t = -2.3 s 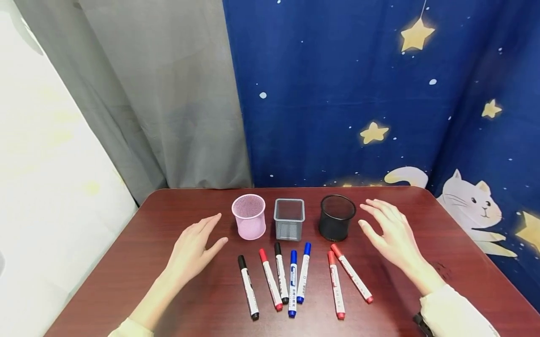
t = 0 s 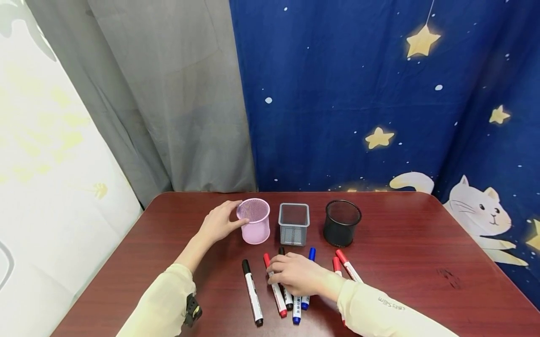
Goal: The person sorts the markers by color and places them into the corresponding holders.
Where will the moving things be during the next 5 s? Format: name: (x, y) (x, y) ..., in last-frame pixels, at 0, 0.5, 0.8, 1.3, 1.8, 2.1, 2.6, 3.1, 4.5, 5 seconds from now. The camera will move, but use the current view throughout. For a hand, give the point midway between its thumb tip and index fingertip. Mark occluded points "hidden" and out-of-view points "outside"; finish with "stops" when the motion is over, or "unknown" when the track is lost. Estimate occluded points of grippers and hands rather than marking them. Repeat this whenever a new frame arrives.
red marker: (275, 286) (275, 286) (275, 288) (271, 288) (271, 290) (272, 289) (271, 284) (274, 279) (273, 240) (272, 225)
right hand: (269, 283) (269, 286) (268, 289) (266, 289) (267, 289) (266, 289) (265, 285) (269, 278) (266, 243) (264, 225)

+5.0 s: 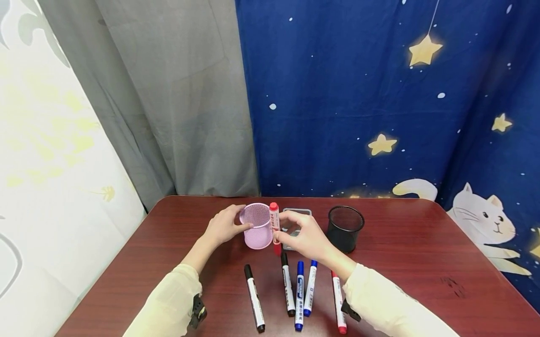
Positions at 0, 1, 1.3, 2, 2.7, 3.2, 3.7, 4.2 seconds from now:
red marker: (276, 228) (267, 204) (266, 199) (264, 193) (262, 191) (261, 193) (258, 198) (254, 220)
right hand: (268, 229) (260, 204) (259, 199) (256, 193) (254, 190) (254, 193) stops

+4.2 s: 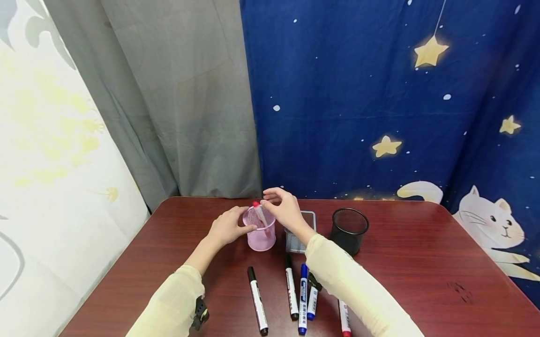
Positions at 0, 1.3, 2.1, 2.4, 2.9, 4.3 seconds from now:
right hand: (257, 198) (276, 209) (289, 222) (293, 229) (300, 240) (319, 275)

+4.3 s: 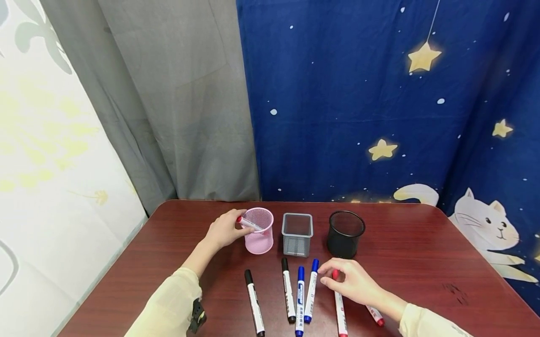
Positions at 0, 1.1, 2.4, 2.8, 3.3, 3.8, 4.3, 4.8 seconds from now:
red marker: (339, 303) (339, 303) (340, 306) (338, 308) (331, 303) (322, 299) (307, 292) (299, 283)
right hand: (316, 278) (336, 303) (330, 309) (330, 310) (323, 305) (314, 301) (302, 293) (293, 287)

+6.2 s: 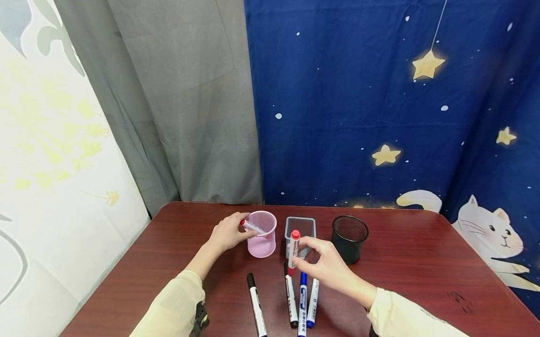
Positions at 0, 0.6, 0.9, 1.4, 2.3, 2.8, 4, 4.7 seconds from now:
red marker: (293, 253) (287, 237) (286, 230) (283, 221) (274, 206) (272, 201) (265, 197) (261, 203)
right hand: (287, 256) (282, 240) (281, 232) (279, 222) (272, 207) (269, 202) (261, 197) (257, 203)

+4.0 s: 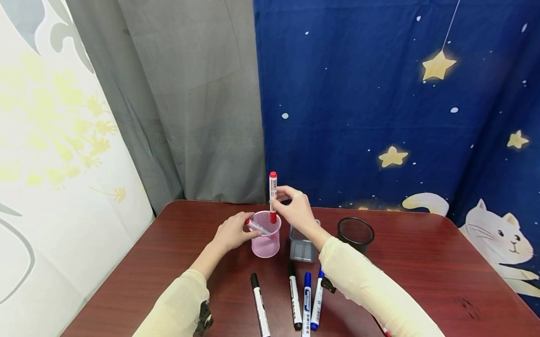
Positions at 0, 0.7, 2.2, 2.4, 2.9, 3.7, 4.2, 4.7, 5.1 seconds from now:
red marker: (273, 198) (269, 203) (272, 227) stops
right hand: (267, 197) (263, 203) (269, 206) (271, 208) (275, 214) (289, 226) (298, 237) (310, 248) (321, 258)

